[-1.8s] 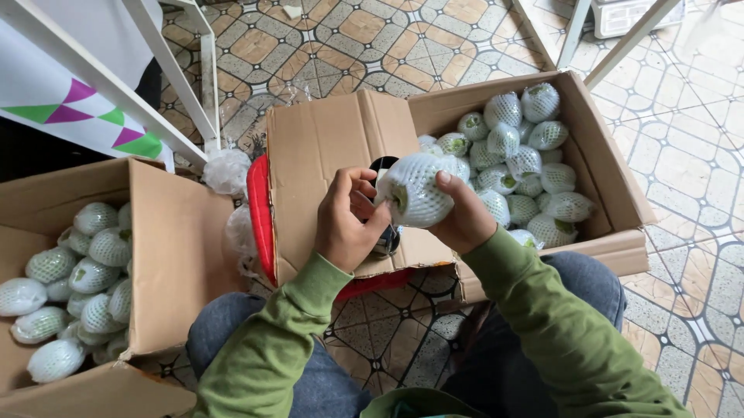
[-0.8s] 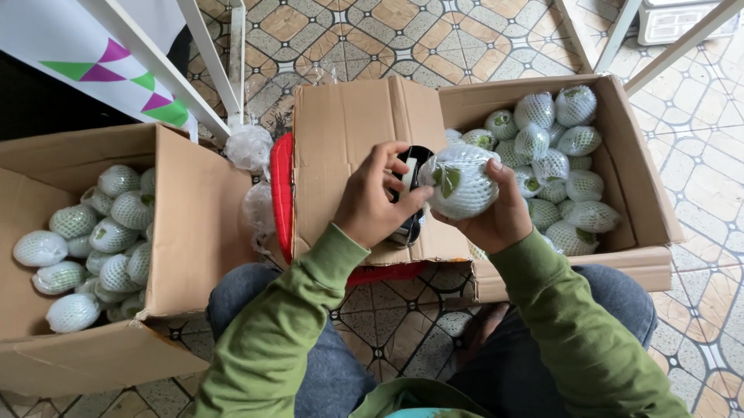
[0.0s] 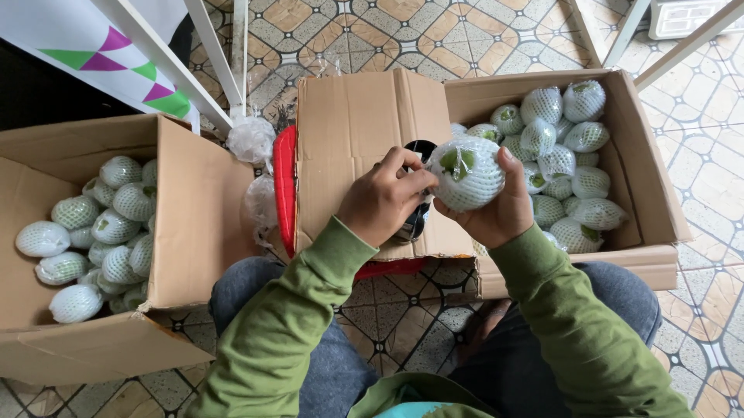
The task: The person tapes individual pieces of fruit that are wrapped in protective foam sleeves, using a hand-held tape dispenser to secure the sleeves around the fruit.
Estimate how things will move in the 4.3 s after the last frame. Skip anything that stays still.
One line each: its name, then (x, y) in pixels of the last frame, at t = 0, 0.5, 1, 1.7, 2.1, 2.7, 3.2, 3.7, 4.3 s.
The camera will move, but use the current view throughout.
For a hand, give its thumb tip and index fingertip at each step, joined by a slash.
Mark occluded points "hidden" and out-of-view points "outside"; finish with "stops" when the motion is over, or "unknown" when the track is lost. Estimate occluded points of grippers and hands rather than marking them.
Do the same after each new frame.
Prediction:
green fruit in white foam net and plastic wrap: (466, 173) (466, 172) (460, 176) (448, 187) (449, 190) (446, 182) (432, 168) (434, 170) (448, 182)
left hand: (413, 188)/(427, 185) (421, 179)/(418, 179) (440, 191)/(430, 178) (406, 157)/(414, 156) (418, 176)/(429, 157) (408, 155)/(413, 155) (389, 140)/(390, 139) (388, 145)/(389, 146) (412, 157)/(415, 155)
right hand: (509, 147)/(457, 155) (508, 147)/(459, 153) (493, 148)/(450, 152) (486, 166)/(440, 166) (483, 169)/(435, 168) (503, 166)/(436, 159) (460, 192)/(450, 148) (441, 191)/(452, 155) (467, 183)/(465, 142)

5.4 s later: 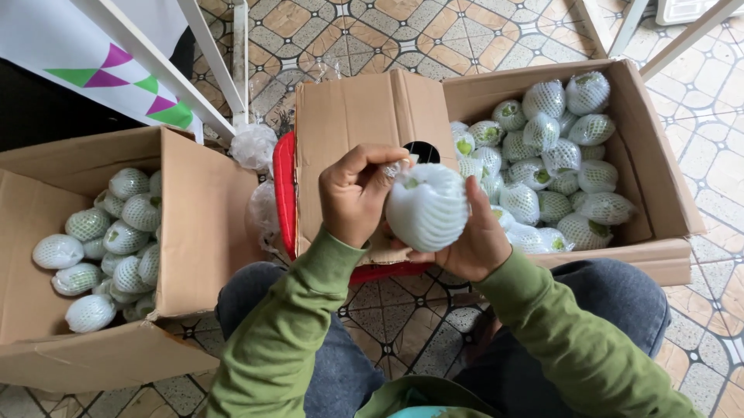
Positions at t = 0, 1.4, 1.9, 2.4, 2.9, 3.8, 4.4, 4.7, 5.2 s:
green fruit in white foam net and plastic wrap: (427, 207) (425, 203) (434, 207) (437, 187) (452, 182) (379, 125) (348, 124) (357, 123) (359, 126)
black tape dispenser: (418, 160) (418, 160) (418, 160) (418, 160) (418, 160) (418, 160) (389, 190) (385, 191) (387, 199)
left hand: (397, 157)/(402, 154) (393, 172)/(406, 169) (402, 177)/(404, 167) (408, 184)/(416, 174) (424, 199)/(434, 191) (358, 127)/(357, 120) (332, 130)/(321, 127) (345, 130)/(329, 129) (358, 136)/(329, 133)
right hand: (480, 181)/(408, 181) (483, 184)/(436, 174) (484, 175)/(430, 167) (486, 186)/(434, 169) (502, 176)/(441, 166) (433, 188)/(445, 175) (417, 177)/(418, 179) (411, 195)/(407, 204) (422, 199)/(415, 211)

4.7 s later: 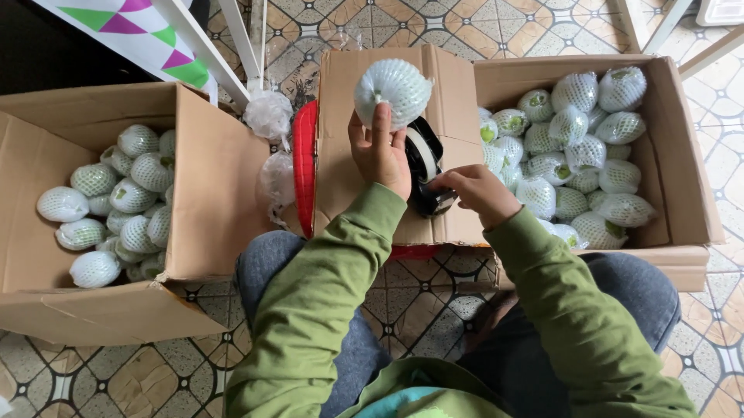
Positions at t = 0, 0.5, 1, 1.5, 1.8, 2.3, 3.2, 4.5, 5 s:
green fruit in white foam net and plastic wrap: (392, 94) (393, 97) (394, 98) (399, 100) (405, 116) (447, 134) (447, 136) (449, 143) (453, 144)
left hand: (380, 100)/(359, 98) (392, 107)/(359, 102) (392, 105)/(361, 101) (386, 103)/(374, 89) (395, 112)/(389, 97) (455, 139)/(417, 93) (455, 136)/(421, 98) (454, 146)/(427, 110) (460, 148)/(427, 112)
right hand: (436, 175)/(430, 185) (450, 180)/(440, 191) (449, 214)/(452, 226) (445, 207)/(450, 219) (459, 207)/(465, 220) (489, 148)/(486, 177) (470, 142)/(484, 170) (474, 155)/(485, 178) (528, 107)/(512, 131)

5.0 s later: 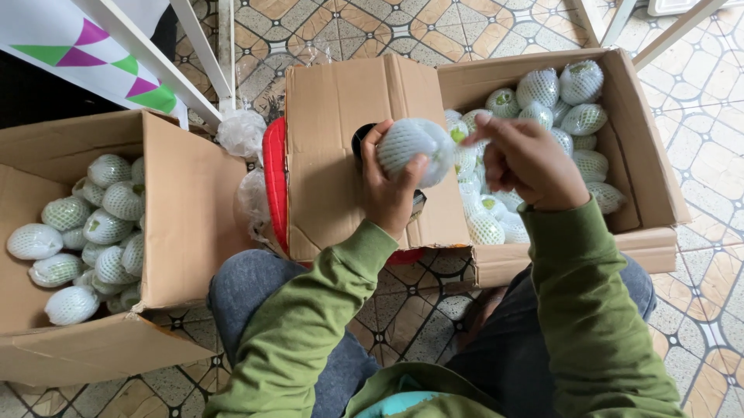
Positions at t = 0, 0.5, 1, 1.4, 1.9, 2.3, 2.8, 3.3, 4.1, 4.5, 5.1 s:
green fruit in white foam net and plastic wrap: (416, 153) (399, 149) (397, 151) (399, 155) (413, 163) (414, 160) (439, 161) (438, 178) (448, 170) (456, 158) (442, 171)
left hand: (422, 157)/(388, 124) (391, 146)/(366, 118) (383, 144)/(365, 121) (390, 145)/(371, 123) (406, 151)/(389, 131) (403, 155)/(383, 124) (451, 192)/(422, 131) (421, 174)/(418, 172) (406, 167)/(403, 154) (401, 165)/(401, 164) (432, 185)/(431, 185)
right hand: (482, 113)/(472, 137) (445, 161)/(440, 147) (469, 148)/(465, 150) (451, 160)/(454, 156) (455, 168)/(455, 174) (436, 170)/(449, 145) (459, 174)/(436, 117) (459, 202)/(426, 133) (477, 186)/(437, 121) (495, 164)/(440, 121) (468, 186)/(437, 128)

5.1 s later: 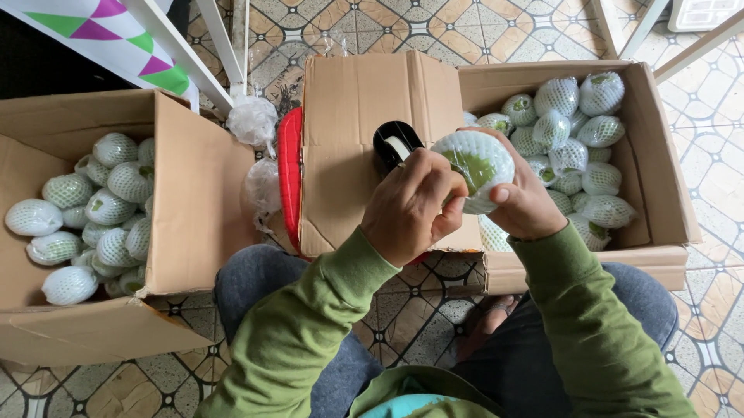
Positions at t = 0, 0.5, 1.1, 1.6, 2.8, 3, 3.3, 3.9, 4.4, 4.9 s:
green fruit in white foam net and plastic wrap: (472, 172) (465, 184) (470, 176) (481, 177) (474, 185) (482, 177) (484, 173) (456, 194) (461, 187) (450, 192)
left hand: (463, 186)/(462, 186) (447, 176)/(451, 166) (449, 177)/(456, 180) (429, 174)/(433, 169) (427, 164)/(435, 160) (442, 174)/(453, 168) (463, 198)/(473, 181) (435, 173)/(441, 157) (435, 175)/(443, 173) (442, 192)/(443, 192)
right hand: (499, 189)/(467, 127) (484, 199)/(451, 146) (498, 179)/(457, 138) (525, 187)/(461, 136) (528, 181)/(458, 148) (528, 167)/(460, 140) (525, 161)/(461, 146) (480, 202)/(445, 158) (475, 195)/(454, 152) (470, 196)/(441, 158)

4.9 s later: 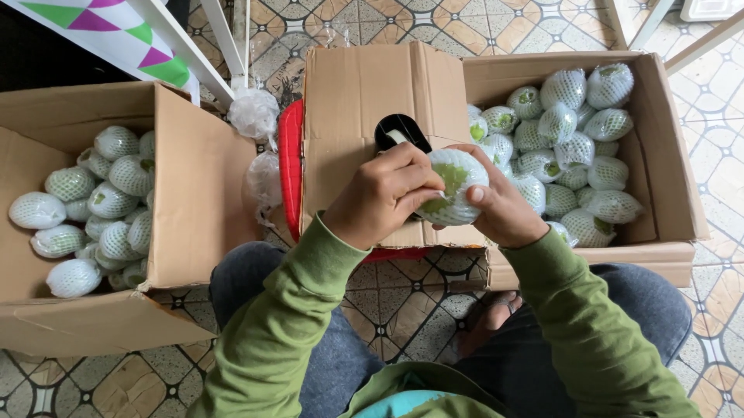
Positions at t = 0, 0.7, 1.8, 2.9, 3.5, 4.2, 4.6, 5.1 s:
green fruit in white foam net and plastic wrap: (451, 187) (458, 190) (445, 197) (443, 193) (444, 194) (420, 185) (433, 203) (445, 193)
left hand: (443, 187)/(445, 188) (439, 179)/(452, 174) (422, 203)/(439, 185) (418, 170)/(421, 169) (408, 155)/(410, 153) (405, 159)/(411, 159) (416, 186)/(422, 185) (411, 178)/(421, 176)
right hand: (472, 191)/(442, 152) (504, 184)/(444, 161) (482, 199)/(441, 165) (507, 187)/(435, 169) (506, 206)/(495, 149) (478, 173)/(418, 178) (466, 176)/(407, 199) (481, 187)/(426, 186)

